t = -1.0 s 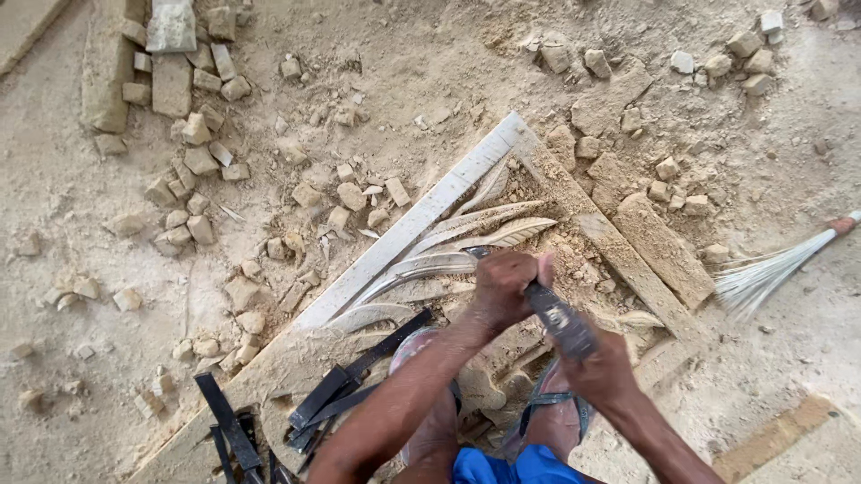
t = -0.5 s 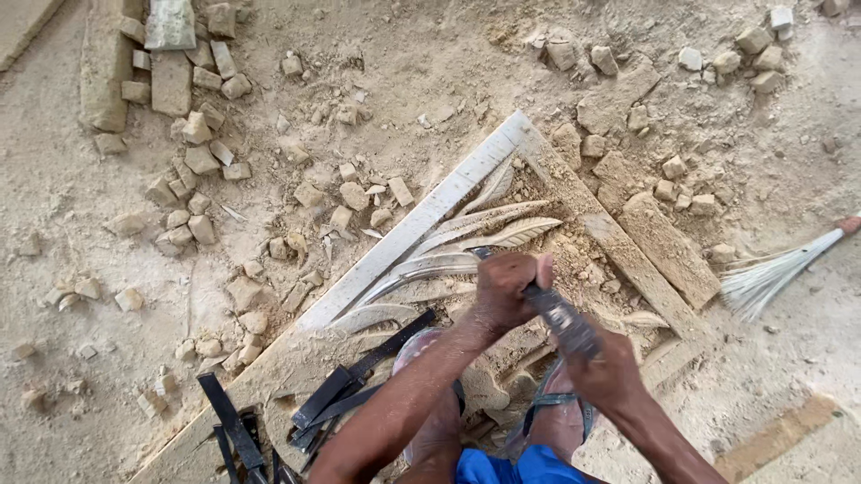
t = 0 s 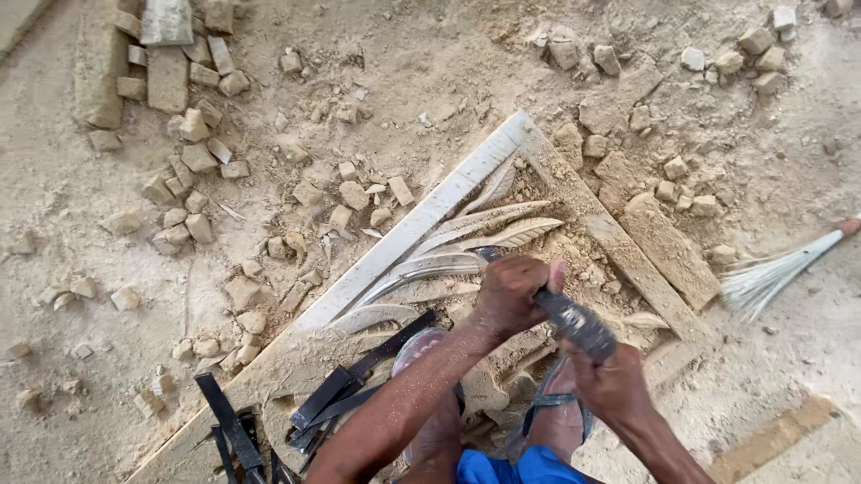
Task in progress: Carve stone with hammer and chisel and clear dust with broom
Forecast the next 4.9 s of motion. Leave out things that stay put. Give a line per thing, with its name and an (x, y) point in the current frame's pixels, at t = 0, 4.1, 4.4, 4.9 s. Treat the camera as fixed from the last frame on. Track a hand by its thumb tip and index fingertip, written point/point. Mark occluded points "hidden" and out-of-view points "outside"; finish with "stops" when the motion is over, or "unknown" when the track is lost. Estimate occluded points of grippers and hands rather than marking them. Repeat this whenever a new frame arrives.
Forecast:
black-headed hammer with wooden handle: (576, 327) (626, 312) (614, 318) (641, 364)
flat dark steel chisel: (511, 273) (570, 354) (524, 295) (504, 288)
left hand: (563, 284)/(540, 297) (643, 411)/(616, 410) (577, 301)/(547, 320) (547, 292)/(522, 316)
right hand: (565, 351)/(573, 349) (597, 338)/(603, 369) (594, 343)/(600, 381) (605, 375)/(611, 381)

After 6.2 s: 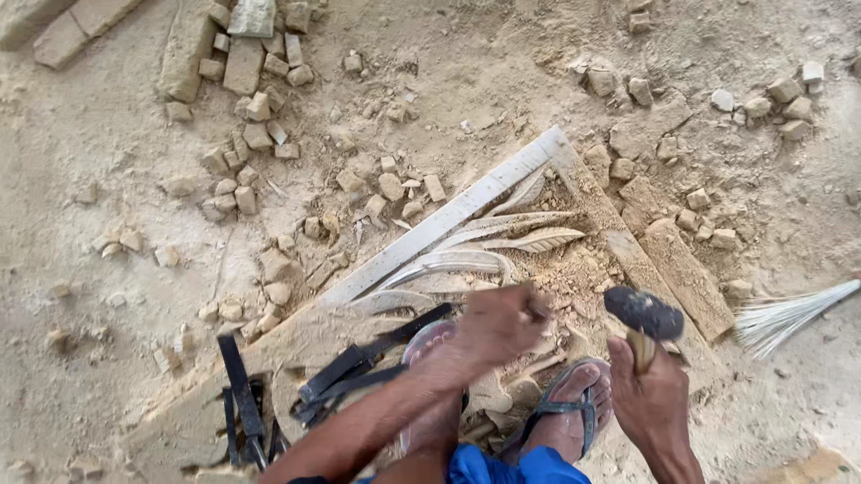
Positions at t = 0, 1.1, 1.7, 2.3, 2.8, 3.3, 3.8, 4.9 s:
black-headed hammer with wooden handle: (643, 317) (635, 311) (648, 255) (571, 246) (597, 253) (553, 249) (538, 231) (706, 246)
flat dark steel chisel: (525, 307) (494, 230) (517, 230) (509, 225) (497, 225) (487, 235) (500, 236) (495, 239)
left hand: (548, 306)/(531, 312) (521, 213)/(518, 251) (550, 222)/(523, 256) (550, 236)/(546, 256) (541, 224)/(521, 253) (524, 238)/(518, 253) (530, 247)/(522, 268) (529, 235)/(495, 256)
right hand: (615, 345)/(629, 385) (609, 331)/(616, 370) (635, 288)/(624, 319) (585, 283)/(579, 303) (597, 283)/(594, 320) (572, 272)/(565, 296) (549, 275)/(553, 294) (704, 282)/(667, 318)

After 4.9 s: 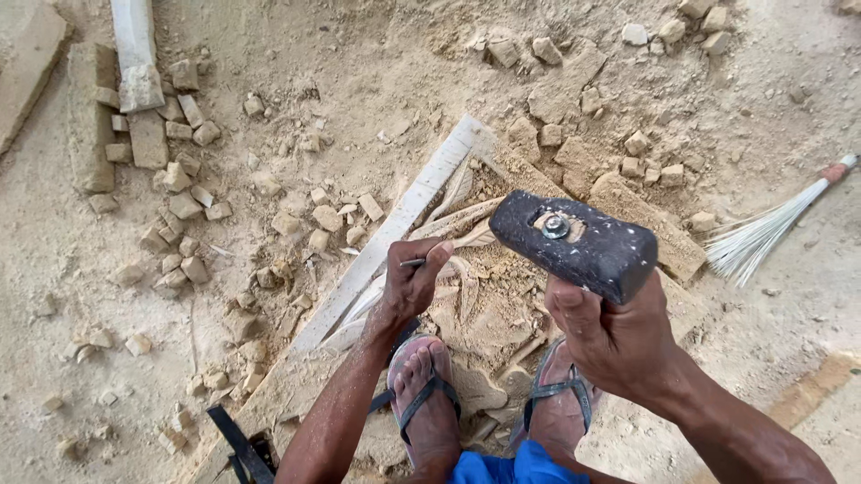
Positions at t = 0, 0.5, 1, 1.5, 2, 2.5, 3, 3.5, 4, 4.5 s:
black-headed hammer with wooden handle: (573, 246) (559, 236) (484, 287) (534, 239) (529, 230) (565, 269) (523, 295) (507, 322) (520, 302) (543, 316)
flat dark steel chisel: (413, 265) (417, 258) (425, 264) (430, 254) (397, 240) (363, 315) (317, 355) (305, 372) stops
long narrow black chisel: (405, 332) (405, 332) (405, 332) (405, 332) (405, 332) (405, 332) (405, 332) (374, 371) (373, 333) (352, 343)
wide flat black chisel: hidden hidden hidden hidden hidden hidden hidden (310, 441) (310, 441) (335, 420)
left hand: (448, 250)/(423, 279) (457, 249)/(436, 282) (460, 258)/(455, 287) (468, 244)/(448, 279) (433, 226)/(429, 252) (365, 267)/(372, 301) (351, 343)/(321, 337) (395, 365)/(386, 351) (399, 331)/(395, 332) (362, 411)/(345, 394)
right hand: (567, 293)/(564, 325) (526, 267)/(528, 309) (492, 311)/(504, 331) (539, 280)/(550, 315) (535, 272)/(532, 292) (548, 314)/(569, 336) (519, 343)/(550, 349) (507, 365)/(529, 354) (518, 341)/(538, 355) (533, 356)/(545, 358)

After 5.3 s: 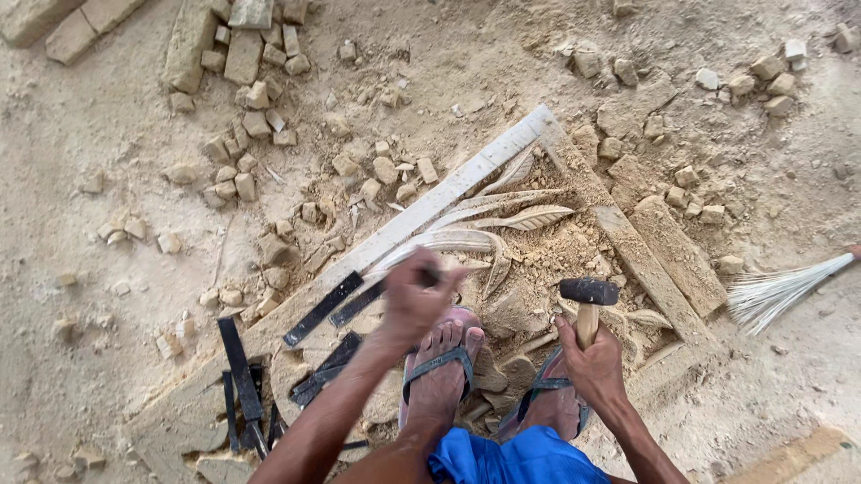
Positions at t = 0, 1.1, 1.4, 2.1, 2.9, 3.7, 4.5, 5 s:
black-headed hammer with wooden handle: (588, 296) (595, 302) (598, 308) (580, 355) (551, 290) (586, 358) (580, 323) (572, 306)
wide flat black chisel: (426, 277) (494, 243) (507, 245) (496, 221) (502, 217) (481, 213) (500, 220) (495, 269)
left hand: (461, 279)/(438, 283) (541, 296)/(508, 280) (561, 294)/(521, 296) (544, 260)/(514, 269) (548, 243)/(531, 256) (520, 230)/(500, 253) (542, 240)/(522, 260) (519, 285)/(505, 288)
right hand: (561, 328)/(572, 353) (568, 327)/(574, 345) (563, 330)/(571, 358) (564, 345)/(569, 340) (546, 314)/(553, 319) (544, 331)/(551, 339) (559, 331)/(561, 353) (554, 323)/(561, 332)

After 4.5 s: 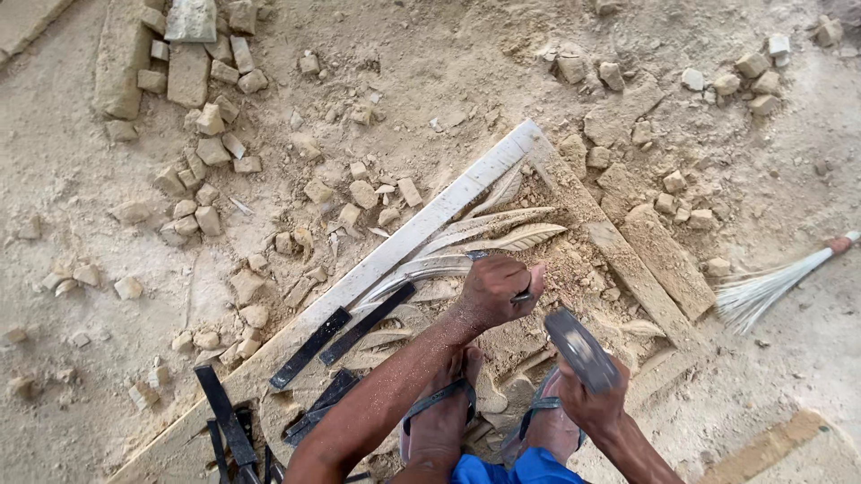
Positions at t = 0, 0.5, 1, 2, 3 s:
black-headed hammer with wooden handle: (581, 351) (574, 336) (585, 324) (605, 340) (617, 433)
flat dark steel chisel: (311, 347) (311, 347) (310, 353) (513, 319) (507, 301)
wide flat black chisel: (503, 280) (501, 334) (355, 403) stops
left hand: (542, 279)/(521, 299) (521, 326)/(506, 331) (349, 344)/(342, 336) (566, 361)/(539, 353) (551, 324)/(526, 332)
right hand: (562, 362)/(564, 382) (557, 357)/(563, 362) (565, 353)/(585, 390) (581, 364)/(597, 401) (575, 385)/(587, 400)

